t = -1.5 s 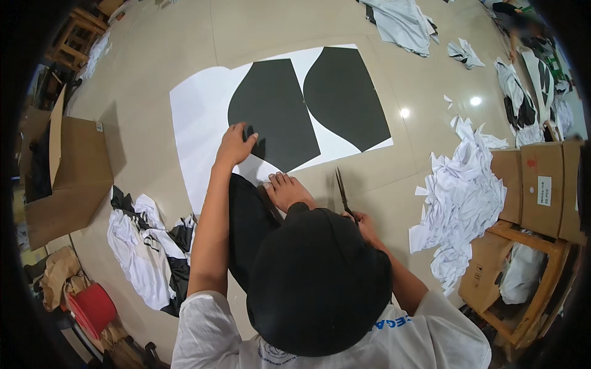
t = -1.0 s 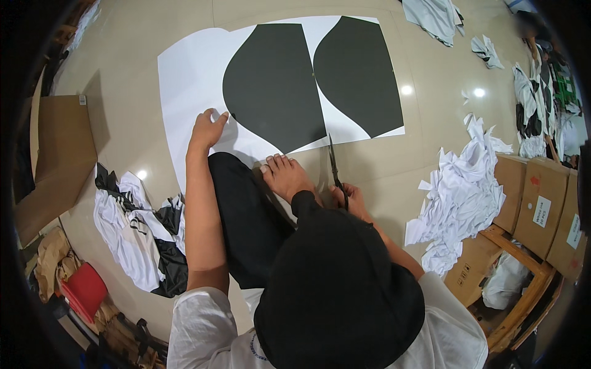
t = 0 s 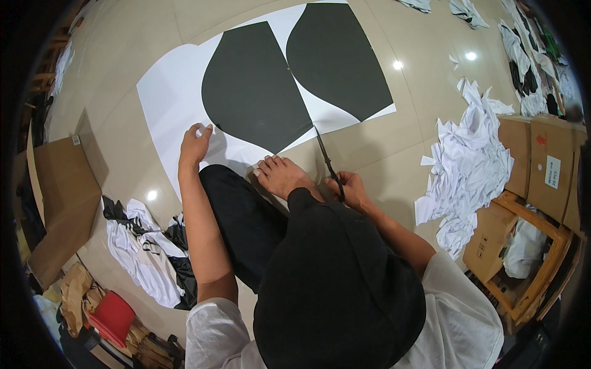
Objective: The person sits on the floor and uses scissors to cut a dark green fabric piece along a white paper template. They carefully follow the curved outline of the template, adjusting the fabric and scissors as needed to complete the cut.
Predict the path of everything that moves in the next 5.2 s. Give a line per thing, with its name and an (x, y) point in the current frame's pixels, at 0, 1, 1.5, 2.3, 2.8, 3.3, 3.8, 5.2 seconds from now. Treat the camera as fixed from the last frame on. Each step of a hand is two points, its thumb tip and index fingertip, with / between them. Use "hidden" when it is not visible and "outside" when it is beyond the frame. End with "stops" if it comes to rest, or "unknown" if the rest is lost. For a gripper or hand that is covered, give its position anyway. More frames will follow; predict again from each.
black scissors: (328, 161) (327, 153) (328, 154) (326, 150) (325, 147) (325, 147) (324, 144) (318, 130)
right hand: (326, 180)/(336, 189) (326, 170)/(333, 179) (328, 173)/(334, 180) (326, 167)/(332, 176) (323, 163)/(330, 171) (324, 165)/(331, 173) (323, 161)/(330, 170) (316, 145)/(325, 154)

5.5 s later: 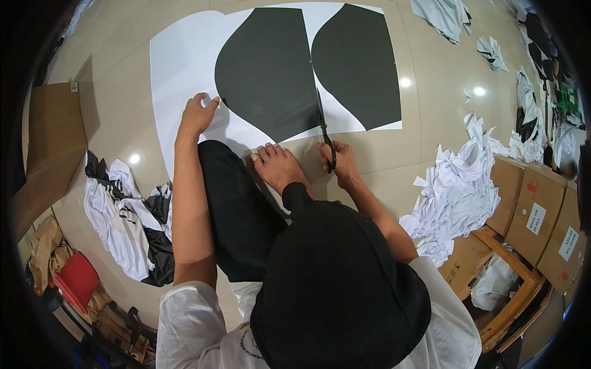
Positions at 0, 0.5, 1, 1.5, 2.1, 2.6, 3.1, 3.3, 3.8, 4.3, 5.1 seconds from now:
black scissors: (324, 129) (324, 131) (323, 125) (323, 121) (323, 123) (322, 111) (322, 113) (321, 113) (320, 104) stops
right hand: (319, 144)/(325, 154) (320, 148)/(324, 156) (319, 139)/(324, 150) (318, 136)/(323, 145) (318, 137)/(323, 148) (317, 124)/(323, 136) (316, 127)/(322, 137) (316, 128)/(322, 137) (316, 118)/(322, 129) stops

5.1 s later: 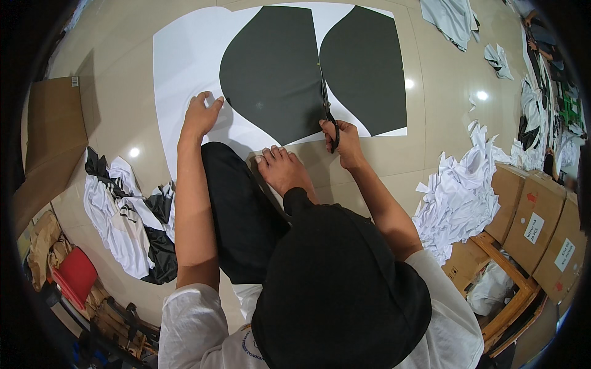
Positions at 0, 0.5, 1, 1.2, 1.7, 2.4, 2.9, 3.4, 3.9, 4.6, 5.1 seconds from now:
black scissors: (327, 107) (327, 108) (326, 102) (326, 100) (326, 101) (327, 97) (325, 93) (324, 92) (325, 93) (325, 84) (323, 82)
right hand: (322, 121)/(328, 131) (322, 124)/(328, 133) (323, 116)/(327, 127) (322, 114)/(326, 125) (322, 115)/(326, 124) (322, 111)/(326, 122) (320, 106)/(326, 116) (320, 107)/(324, 117) (320, 108)/(325, 118) (320, 96)/(326, 107) (319, 96)/(324, 105)

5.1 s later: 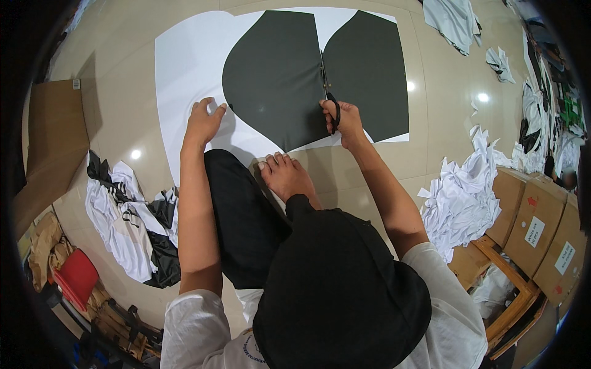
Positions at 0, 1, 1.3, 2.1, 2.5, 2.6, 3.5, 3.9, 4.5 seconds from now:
black scissors: (327, 89) (327, 81) (325, 77) (325, 79) (324, 69) (324, 68) (324, 64) stops
right hand: (322, 102)/(327, 111) (322, 94)/(329, 106) (321, 89)/(327, 100) (320, 92)/(326, 103) (319, 80)/(326, 91) (319, 80)/(325, 90) (318, 74)/(323, 85) stops

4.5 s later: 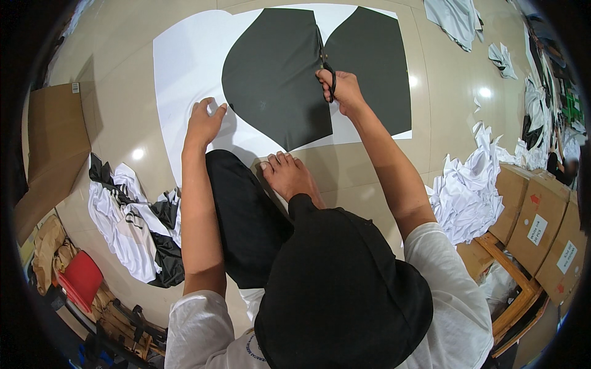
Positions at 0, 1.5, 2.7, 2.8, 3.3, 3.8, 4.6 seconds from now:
black scissors: (324, 59) (323, 52) (321, 44) (322, 45) (321, 37) (321, 37) (319, 30)
right hand: (318, 72)/(325, 81) (316, 63)/(323, 72) (315, 55)/(322, 63) (315, 56)/(322, 63) (314, 47)/(320, 56) (314, 48)/(320, 56) (311, 40)/(318, 48)

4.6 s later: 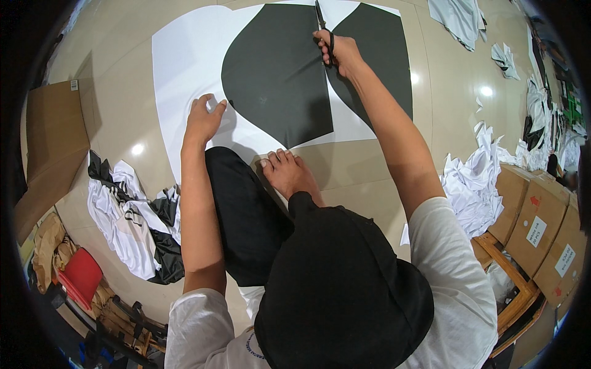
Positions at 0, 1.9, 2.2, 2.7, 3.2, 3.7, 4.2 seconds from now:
black scissors: (322, 26) (397, 202) (389, 186) stops
large white fabric with dark green panel: (243, 77) (196, 64) (188, 69) (173, 85) stops
small dark green fabric panel with white border: (375, 63) (375, 63) (375, 63) (371, 71) (323, 109) (285, 123) (168, 65)
left hand: (224, 101)/(209, 96) (175, 117)/(157, 107) (204, 127)/(184, 112) (218, 140)/(209, 124) (303, 124)/(307, 134) (224, 154)/(235, 149) (113, 149)/(121, 140)
right hand: (314, 37)/(322, 45) (278, 165)/(277, 157) (396, 156)/(408, 150) (383, 123)/(385, 125) (325, 145)/(308, 147) (363, 76)/(358, 73) outside

